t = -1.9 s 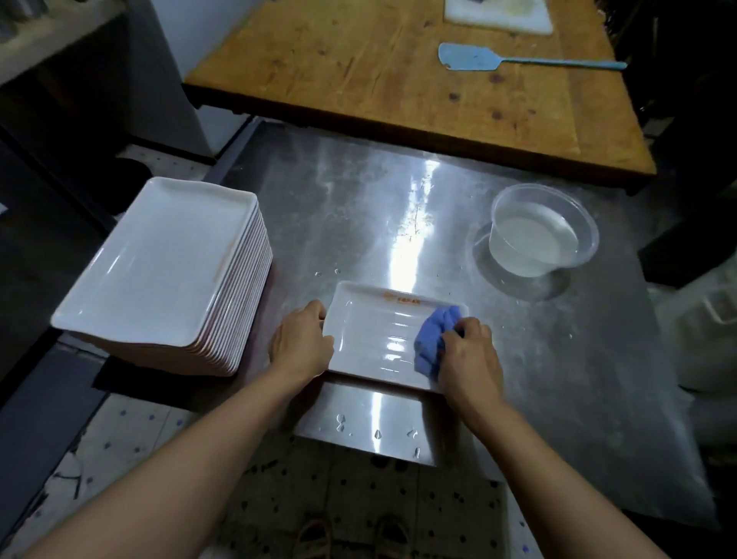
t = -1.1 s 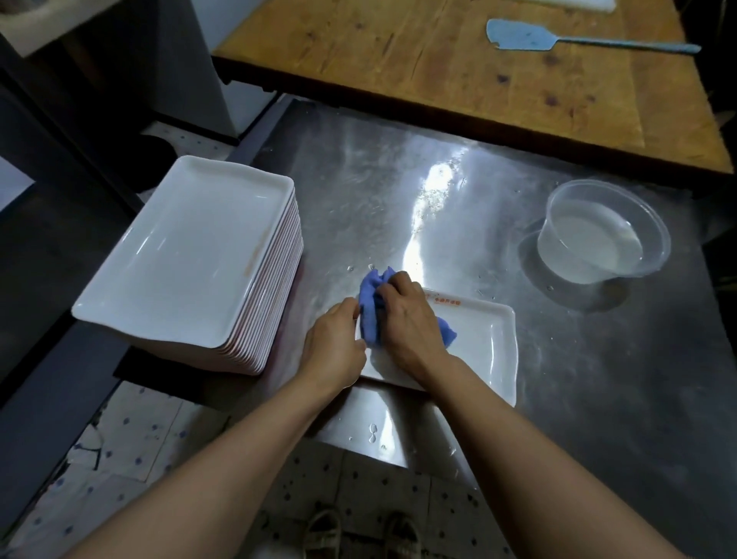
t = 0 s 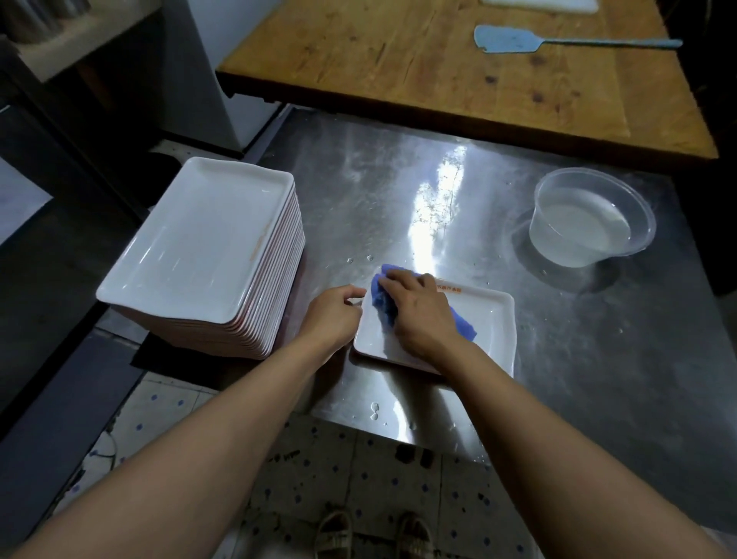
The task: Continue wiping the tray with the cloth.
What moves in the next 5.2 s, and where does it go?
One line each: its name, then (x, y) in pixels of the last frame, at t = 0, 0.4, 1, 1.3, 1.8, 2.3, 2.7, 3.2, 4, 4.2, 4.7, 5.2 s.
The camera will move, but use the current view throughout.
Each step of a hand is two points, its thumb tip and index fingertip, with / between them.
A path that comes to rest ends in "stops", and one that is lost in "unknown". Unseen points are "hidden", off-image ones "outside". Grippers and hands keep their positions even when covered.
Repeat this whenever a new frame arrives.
blue cloth: (394, 295) (416, 332) (480, 326) (477, 316) (519, 368) (604, 354) (613, 357) (683, 322) outside outside outside outside
white tray with red underside: (436, 326) (437, 326) (433, 326) (433, 328) (439, 329) (436, 329) (446, 323) (537, 289) (736, 273) (734, 232) outside outside
left hand: (361, 307)/(373, 294) (363, 309)/(375, 294) (356, 314)/(366, 310) (355, 315)/(370, 306) (360, 316)/(362, 295) (441, 365)/(443, 365) (413, 363)/(435, 359) (512, 271)/(511, 272) (658, 150)/(723, 149) (673, 120)/outside (677, 55)/outside (641, 89)/(662, 83)
right hand: (394, 303)/(383, 277) (385, 355)/(362, 330) (469, 339)/(452, 333) (481, 334)/(464, 317) (535, 378)/(521, 368) (608, 364)/(598, 339) (617, 367)/(605, 335) (685, 322)/(683, 288) outside outside outside outside

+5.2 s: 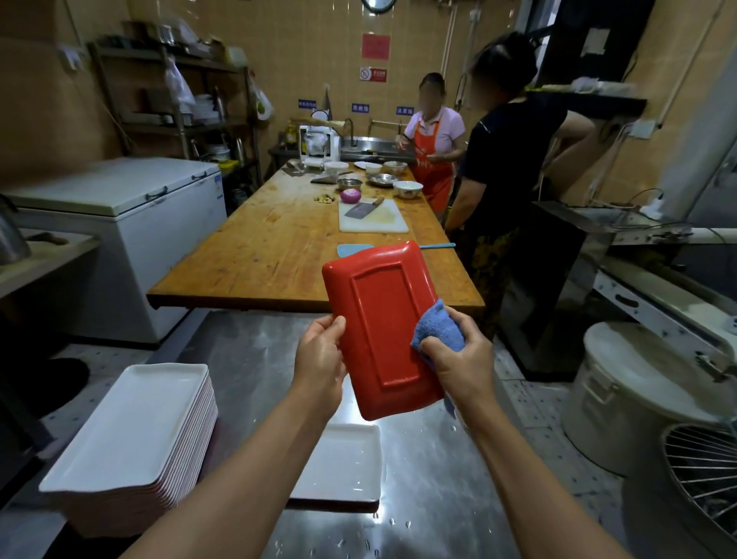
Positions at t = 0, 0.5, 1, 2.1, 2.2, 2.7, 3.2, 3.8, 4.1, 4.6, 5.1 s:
blue cloth: (438, 330) (420, 324) (397, 305) (338, 333) (315, 343) (337, 321) (256, 359) (260, 361) (235, 373) (241, 391) (250, 400)
white tray with red underside: (386, 330) (363, 348) (352, 338) (347, 321) (336, 328) (281, 357) (244, 367) (145, 374) (113, 380) (127, 422) (134, 432)
left hand: (343, 318)/(349, 315) (348, 319)/(346, 293) (326, 317)/(320, 297) (306, 302)/(321, 319) (295, 307)/(311, 325) (241, 340)/(246, 350) (189, 355)/(217, 368) (75, 368)/(68, 363) (93, 414)/(79, 409) (68, 490)/(67, 497) (73, 508)/(75, 511)
right hand: (423, 344)/(430, 311) (414, 349)/(393, 303) (393, 322)/(383, 283) (335, 385)/(323, 328) (316, 389)/(303, 336) (335, 333)/(326, 305) (239, 397)/(239, 348) (262, 358)/(259, 362) (236, 368)/(230, 357) (241, 383)/(236, 377) (248, 391)/(245, 385)

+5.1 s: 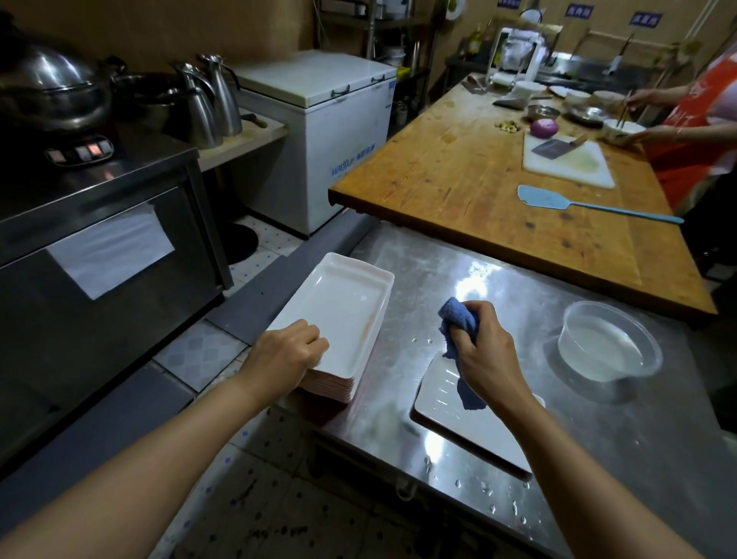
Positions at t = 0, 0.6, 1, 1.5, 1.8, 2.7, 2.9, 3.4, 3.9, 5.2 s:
blue cloth: (457, 330) (478, 344) (514, 370) (515, 415) (520, 404) (436, 388) (431, 404) (449, 419) (510, 402) (590, 455)
left hand: (294, 359)/(301, 364) (367, 352)/(330, 338) (431, 374)/(418, 348) (420, 390)/(417, 379) (415, 393)/(418, 385) (414, 389)/(422, 387) (410, 389)/(428, 391) (423, 384)/(421, 388) (421, 385)/(421, 382) (492, 460)/(487, 437)
right hand: (456, 320)/(456, 313) (479, 335)/(480, 331) (518, 374)/(519, 363) (515, 420)/(507, 417) (532, 401)/(525, 400) (452, 399)/(434, 385) (447, 417)/(428, 404) (467, 445)/(452, 429) (510, 404)/(507, 405) (603, 458)/(586, 446)

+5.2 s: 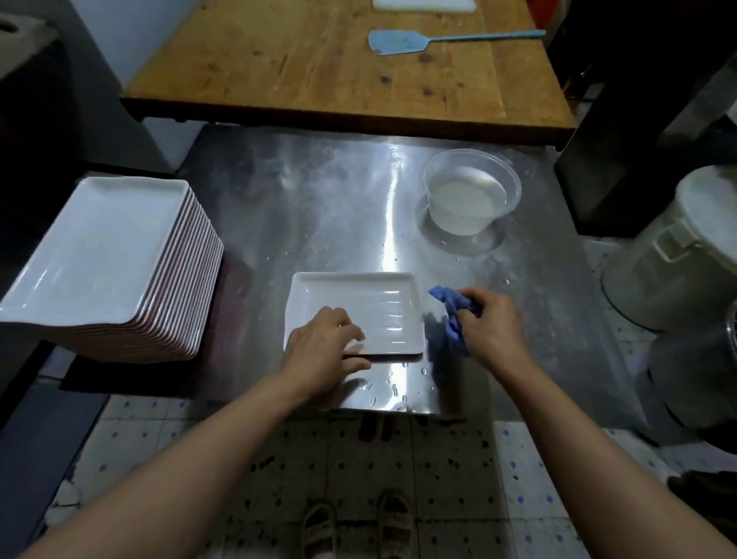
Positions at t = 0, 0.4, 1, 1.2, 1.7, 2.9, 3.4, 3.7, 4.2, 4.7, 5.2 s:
blue cloth: (454, 315) (466, 323) (406, 164) (315, 116) (308, 57) (486, 80) (459, 84) outside (411, 38) (400, 102) (242, 104)
white tray with red underside: (354, 313) (355, 302) (325, 260) (302, 273) (314, 257) (357, 124) (334, 177) (350, 178) (301, 165) (310, 148) (302, 170)
left hand: (365, 355)/(360, 333) (348, 329)/(351, 327) (294, 219)/(304, 224) (276, 199)/(287, 201) (262, 185)/(281, 185) (249, 60)/(275, 88) (274, 113)/(285, 46) (281, 131)/(284, 71) (212, 143)/(223, 119) (259, 123)/(266, 145) (233, 141)/(259, 147)
right hand: (466, 312)/(449, 307) (472, 312)/(456, 300) (417, 185)/(396, 140) (338, 164)/(313, 123) (328, 122)/(315, 31) (433, 159)/(453, 62) (420, 162)/(391, 65) (314, 89)/outside (410, 124)/(383, 44) (387, 191)/(378, 113) (253, 178)/(242, 107)

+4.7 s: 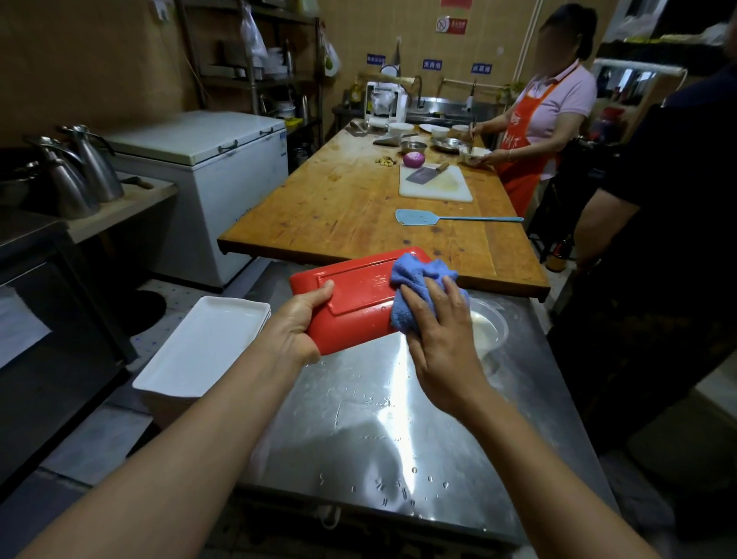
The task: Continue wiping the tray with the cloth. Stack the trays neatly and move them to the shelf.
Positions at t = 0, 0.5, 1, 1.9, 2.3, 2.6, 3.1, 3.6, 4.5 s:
blue cloth: (419, 288) (352, 286) (400, 307) (431, 409) (426, 435) stops
white tray with red underside: (368, 300) (364, 311) (328, 317) (298, 350) (313, 365) (318, 353) (243, 354) (167, 329) (208, 343)
left hand: (343, 285)/(344, 296) (329, 293)/(340, 297) (294, 301)/(299, 304) (282, 338)/(279, 336) (302, 354)/(298, 354) (308, 350)/(304, 350) (225, 396)/(230, 393) (142, 375)/(141, 368) (155, 363)/(165, 335)
right hand: (409, 326)/(407, 286) (342, 315)/(338, 278) (396, 300)/(397, 281) (428, 403)/(426, 375) (426, 409)/(425, 383) (382, 347)/(388, 342) (288, 321)/(289, 341) (230, 333)/(218, 327) (250, 348)/(244, 334)

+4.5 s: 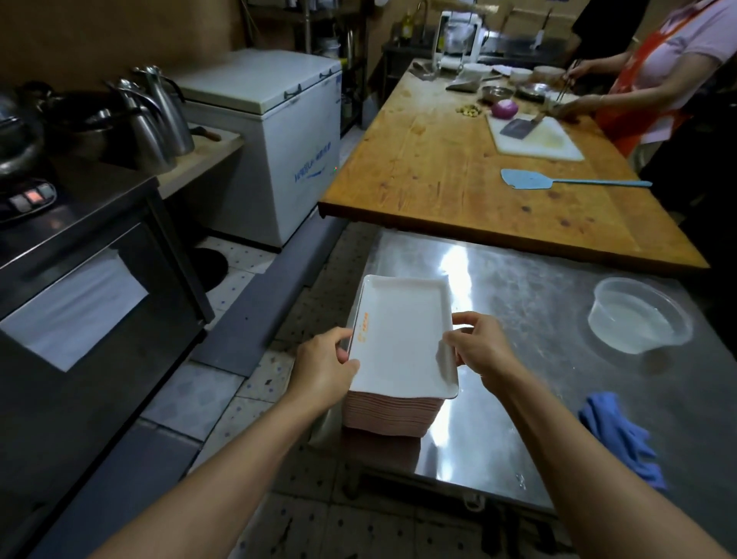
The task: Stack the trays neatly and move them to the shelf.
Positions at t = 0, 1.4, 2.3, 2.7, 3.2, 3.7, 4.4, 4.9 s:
white tray with red underside: (403, 334) (398, 332) (389, 350) (391, 359) (390, 359) (396, 360) (343, 265) (148, 202)
stack of red and white trays: (398, 363) (395, 356) (386, 371) (388, 379) (387, 378) (393, 381) (346, 286) (144, 221)
left hand: (353, 355)/(351, 323) (361, 333)/(390, 346) (349, 354)/(375, 362) (356, 376)/(372, 377) (362, 365)/(374, 367) (366, 368)/(376, 365) (288, 293)/(279, 243) (93, 237)/(94, 199)
right hand: (450, 342)/(441, 326) (425, 344)/(421, 346) (417, 375)/(412, 380) (418, 381)/(413, 384) (416, 371)/(419, 362) (423, 380)/(414, 368) (392, 298)/(368, 238) (200, 229)/(187, 170)

